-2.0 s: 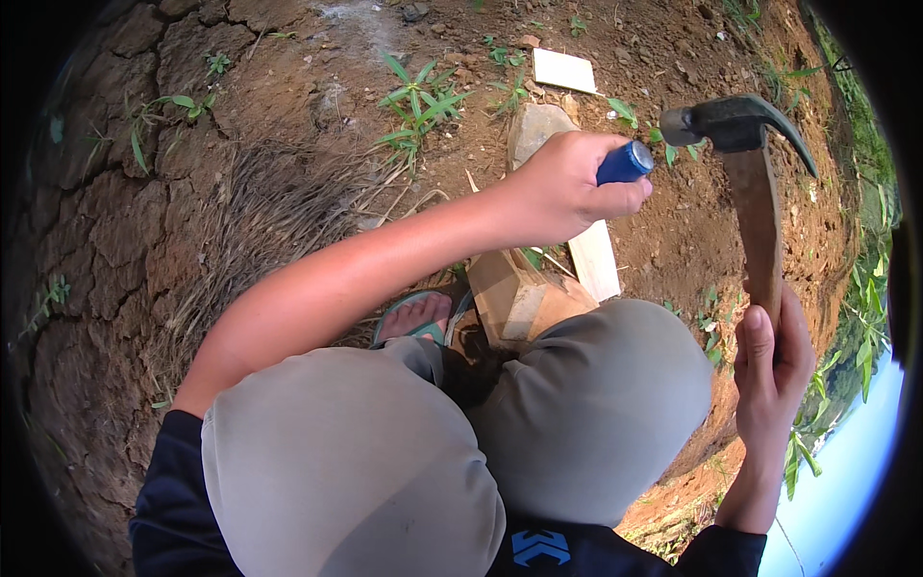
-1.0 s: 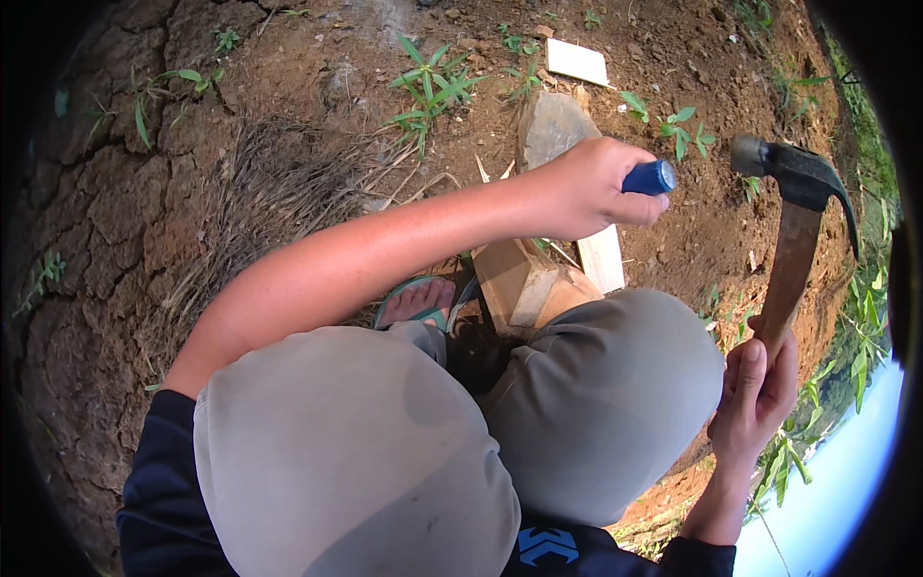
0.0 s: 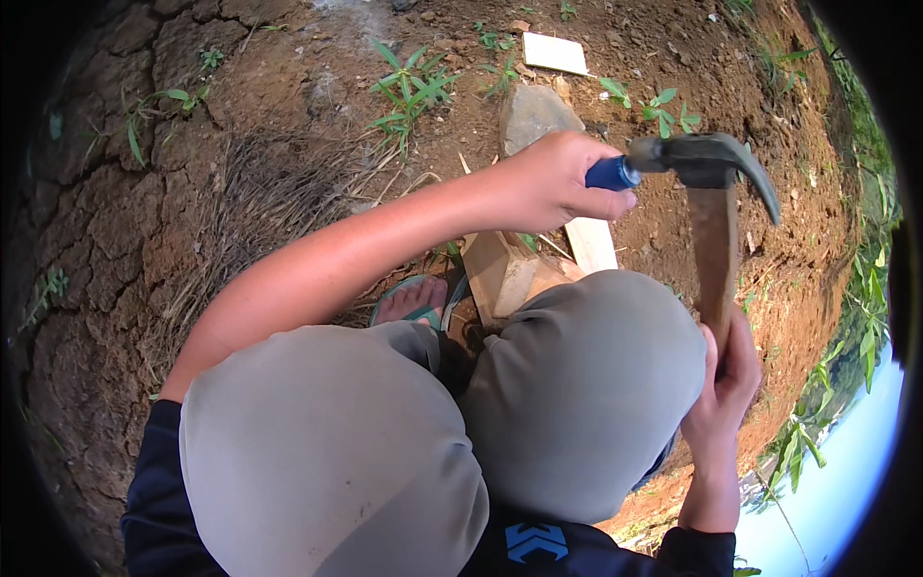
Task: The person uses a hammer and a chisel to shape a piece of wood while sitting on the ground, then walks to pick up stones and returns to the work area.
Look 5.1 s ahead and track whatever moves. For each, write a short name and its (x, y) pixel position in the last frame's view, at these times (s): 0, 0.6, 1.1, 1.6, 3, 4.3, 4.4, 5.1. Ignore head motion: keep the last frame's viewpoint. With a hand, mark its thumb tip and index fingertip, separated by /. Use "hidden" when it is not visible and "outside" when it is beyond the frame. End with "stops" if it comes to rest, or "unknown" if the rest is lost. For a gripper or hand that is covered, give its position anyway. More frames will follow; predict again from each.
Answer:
claw hammer with wooden handle: (711, 209) (700, 189) (749, 154) (747, 120) (773, 143) (767, 128) (773, 126) (763, 109)
blue-handled chisel: (610, 175) (576, 124) (582, 108) (603, 111) (604, 140) (597, 101) (599, 100) (592, 92)
left hand: (634, 207)/(604, 205) (609, 154)/(588, 159) (614, 135)/(592, 148) (632, 133)/(593, 145) (630, 165)/(601, 171) (628, 121)/(594, 138) (627, 121)/(594, 138) (614, 115)/(588, 127)
right hand: (705, 325)/(709, 297) (702, 302)/(703, 278) (738, 286)/(727, 264) (768, 242)/(758, 227) (775, 276)/(766, 253) (767, 262)/(757, 241) (773, 258)/(762, 236) (774, 241)/(762, 219)

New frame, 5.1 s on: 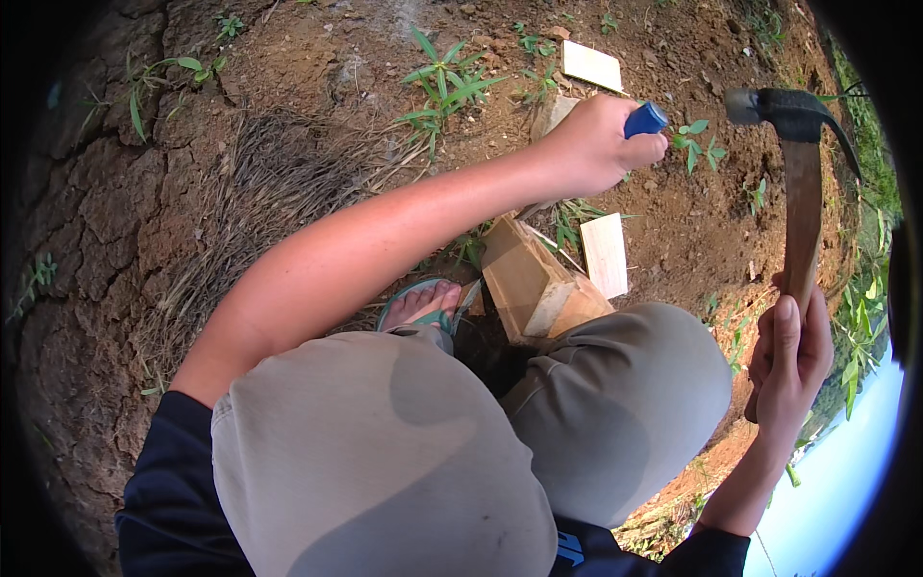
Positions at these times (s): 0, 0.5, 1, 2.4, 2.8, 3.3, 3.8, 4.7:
claw hammer with wooden handle: (802, 173) (745, 164) (767, 173) (786, 174) (732, 183) (744, 189) (785, 207) (750, 220)
blue-handled chisel: (643, 121) (646, 135) (649, 148) (639, 153) (639, 149) (643, 164) (642, 171) (632, 179)
left hand: (662, 149)/(633, 154) (665, 161)/(640, 167) (670, 177)/(643, 179) (660, 183)/(634, 180) (663, 177)/(636, 179) (660, 193)/(634, 192) (658, 201)/(633, 200) (651, 208)/(626, 203)
right hand: (791, 296)/(781, 270) (758, 269)/(745, 257) (763, 294)/(754, 273) (775, 297)/(763, 278) (749, 299)/(745, 279) (747, 303)/(741, 288) (761, 329)/(752, 306) (743, 336)/(738, 318)

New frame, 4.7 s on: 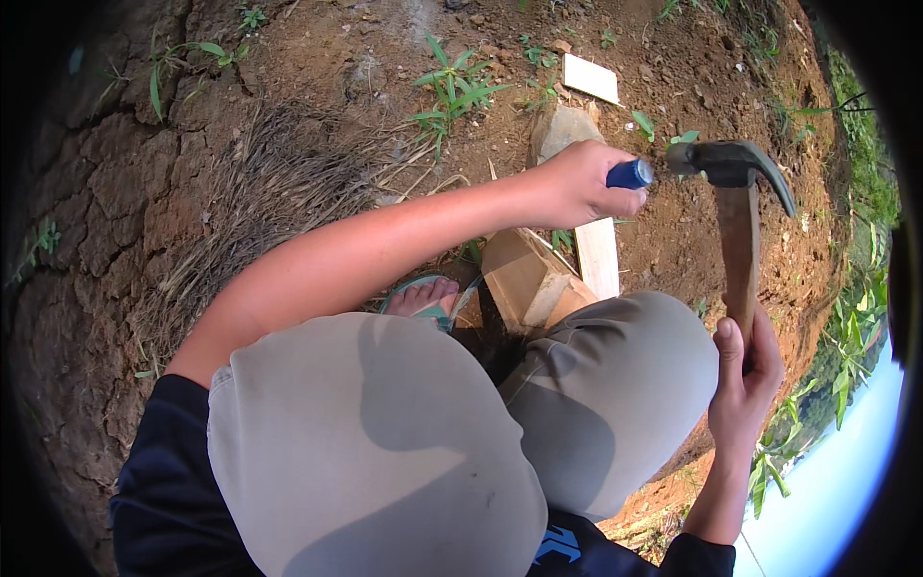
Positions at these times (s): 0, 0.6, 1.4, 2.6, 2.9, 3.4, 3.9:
claw hammer with wooden handle: (737, 213) (760, 206) (753, 149) (758, 150) (744, 152) (782, 172) (763, 206)
blue-handled chisel: (627, 176) (594, 119) (614, 112) (613, 142) (614, 149) (620, 161) (612, 164)
left hand: (644, 202)/(621, 198) (619, 140)/(603, 143) (637, 130)/(615, 140) (635, 163)/(609, 170) (638, 176)/(612, 178) (640, 191)/(611, 189) (636, 194)/(610, 192)
right hand: (732, 320)/(728, 305) (744, 305)/(740, 282) (753, 250)/(742, 232) (754, 265)/(749, 246) (738, 274)/(743, 245) (750, 291)/(742, 267) (730, 306)/(739, 279)

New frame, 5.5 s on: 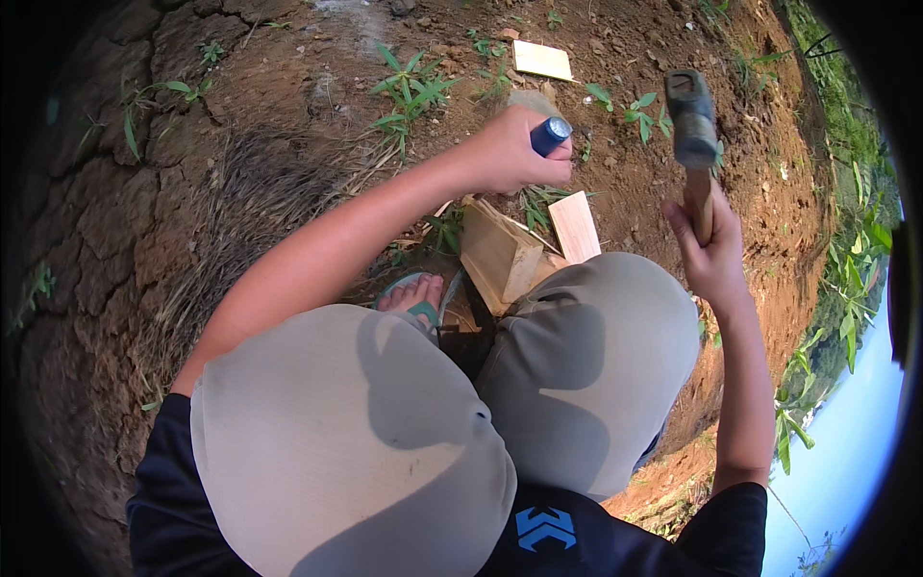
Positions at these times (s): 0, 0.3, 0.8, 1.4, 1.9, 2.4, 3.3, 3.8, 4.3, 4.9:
claw hammer with wooden handle: (697, 170) (689, 161) (665, 153) (687, 109) (729, 101) (620, 147) (646, 129) (693, 120) (677, 93) (617, 124)
blue-handled chisel: (549, 137) (518, 146) (538, 100) (564, 105) (565, 109) (560, 132) (570, 116) (550, 94) (557, 97) (544, 94)
left hand: (564, 174)/(538, 165) (538, 174)/(515, 174) (577, 108)/(554, 126) (589, 120)/(566, 133) (592, 121)/(563, 137) (591, 140)/(564, 149) (594, 126)/(570, 135) (578, 110)/(552, 129) (576, 111)/(553, 127) (569, 105)/(550, 124)
right hand: (666, 214)/(674, 202) (668, 210)/(674, 205) (656, 225)/(662, 217) (709, 190)/(709, 166) (734, 195)/(734, 164) (655, 224)/(651, 202) (678, 210)/(673, 185) (693, 213)/(689, 180) (684, 199)/(680, 166) (661, 203)/(653, 168)

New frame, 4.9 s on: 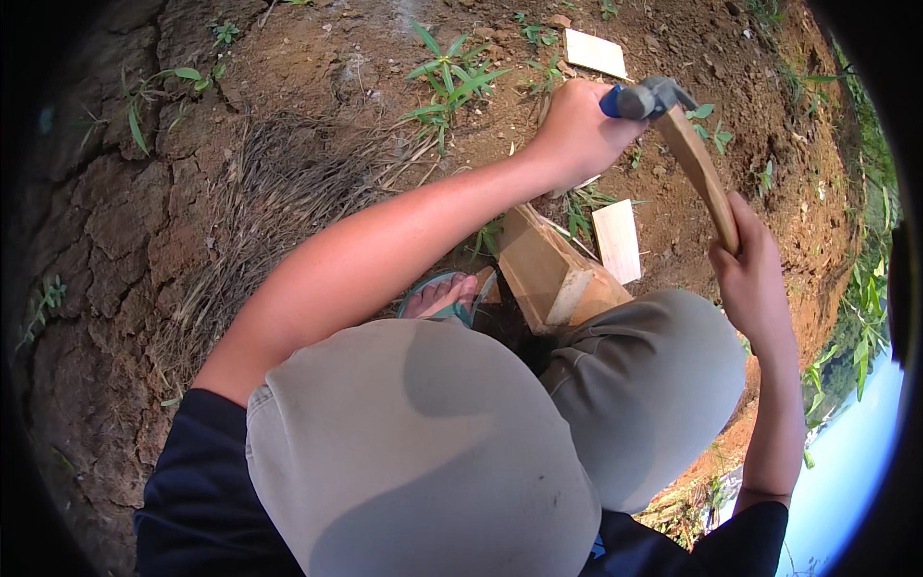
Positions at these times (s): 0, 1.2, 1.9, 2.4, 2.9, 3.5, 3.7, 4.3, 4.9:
claw hammer with wooden handle: (687, 147) (729, 158) (726, 155) (684, 156) (680, 171) (739, 166) (693, 169) (724, 167) (710, 194)
blue-handled chisel: (613, 102) (618, 131) (613, 134) (611, 135) (608, 127) (613, 141) (608, 142) (608, 132) (609, 153)
left hand: (640, 118)/(616, 136) (646, 150)/(620, 158) (639, 157)/(614, 165) (637, 154)/(612, 161) (635, 146)/(608, 154) (637, 160)/(612, 163) (636, 160)/(608, 167) (633, 156)/(606, 161) (632, 176)/(609, 175)
right hand: (720, 241)/(717, 201) (730, 249)/(735, 216) (721, 250)/(723, 221) (713, 247)/(712, 221) (715, 247)/(715, 217) (729, 251)/(733, 230) (714, 258)/(712, 229) (716, 248)/(720, 228) (712, 274)/(717, 253)

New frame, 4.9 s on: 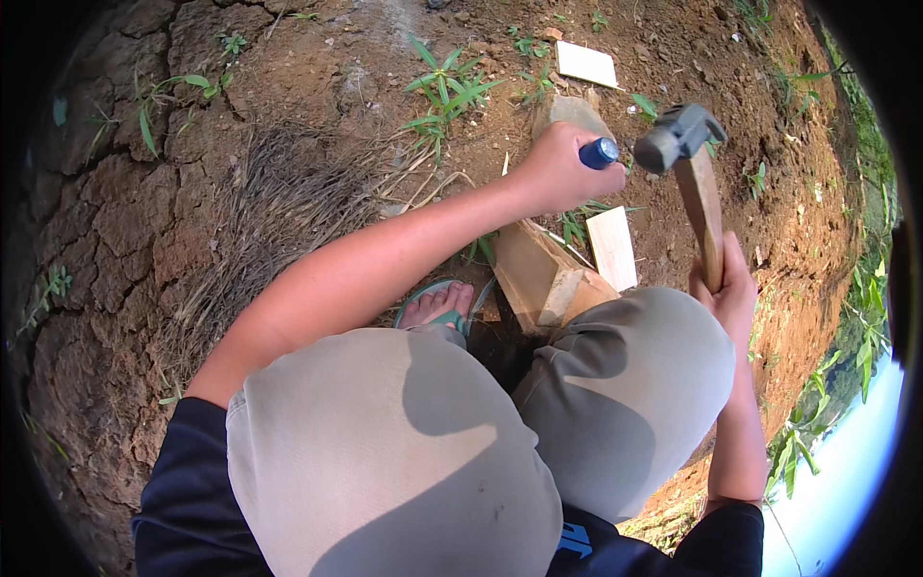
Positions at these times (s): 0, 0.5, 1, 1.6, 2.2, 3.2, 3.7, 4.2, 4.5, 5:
claw hammer with wooden handle: (698, 188) (663, 190) (694, 266) (687, 263) (665, 248) (766, 211) (729, 146) (668, 169) (653, 169) (741, 228)
blue-handled chisel: (597, 153) (585, 141) (509, 71) (528, 124) (564, 6) outside (395, 56) (475, 69) (499, 108) (499, 100)
left hand: (621, 173)/(599, 174) (612, 151)/(589, 162) (565, 63)/(537, 97) (569, 115)/(546, 142) (622, 11)/(588, 35) outside (460, 54)/(407, 94) (523, 79)/(481, 101) (554, 110)/(518, 134) (563, 96)/(527, 129)
right hand: (704, 266)/(708, 246) (688, 273)/(689, 258) (667, 311)/(673, 312) (635, 312)/(657, 294) (629, 307)/(654, 298) (737, 264)/(739, 244) (715, 214)/(716, 198) (681, 224)/(682, 200) (663, 221)/(668, 208) (719, 313)/(713, 297)

